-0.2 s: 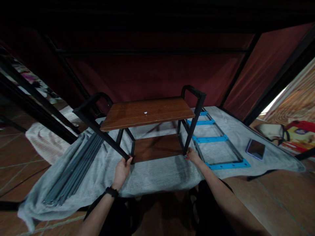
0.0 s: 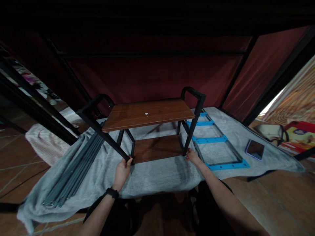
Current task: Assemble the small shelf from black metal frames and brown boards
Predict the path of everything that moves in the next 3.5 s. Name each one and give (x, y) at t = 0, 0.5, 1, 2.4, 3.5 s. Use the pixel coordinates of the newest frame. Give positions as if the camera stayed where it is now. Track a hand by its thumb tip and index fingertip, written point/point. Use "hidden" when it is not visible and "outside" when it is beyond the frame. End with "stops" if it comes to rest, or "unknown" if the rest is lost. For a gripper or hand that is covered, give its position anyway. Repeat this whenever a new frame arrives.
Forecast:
left hand: (131, 159)/(131, 159) (131, 159)/(131, 158) (131, 159)/(132, 159) (130, 157)/(123, 146) (107, 127)/(108, 122)
right hand: (184, 153)/(185, 152) (185, 153)/(186, 153) (185, 153)/(187, 153) (192, 142)/(191, 142) (202, 112)/(201, 119)

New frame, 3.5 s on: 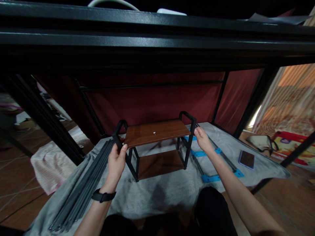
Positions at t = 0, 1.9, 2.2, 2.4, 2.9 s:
right hand: (194, 130)/(194, 135) (192, 125)/(192, 126) (187, 121)/(188, 123) (185, 120)/(186, 121) (188, 123)/(188, 124)

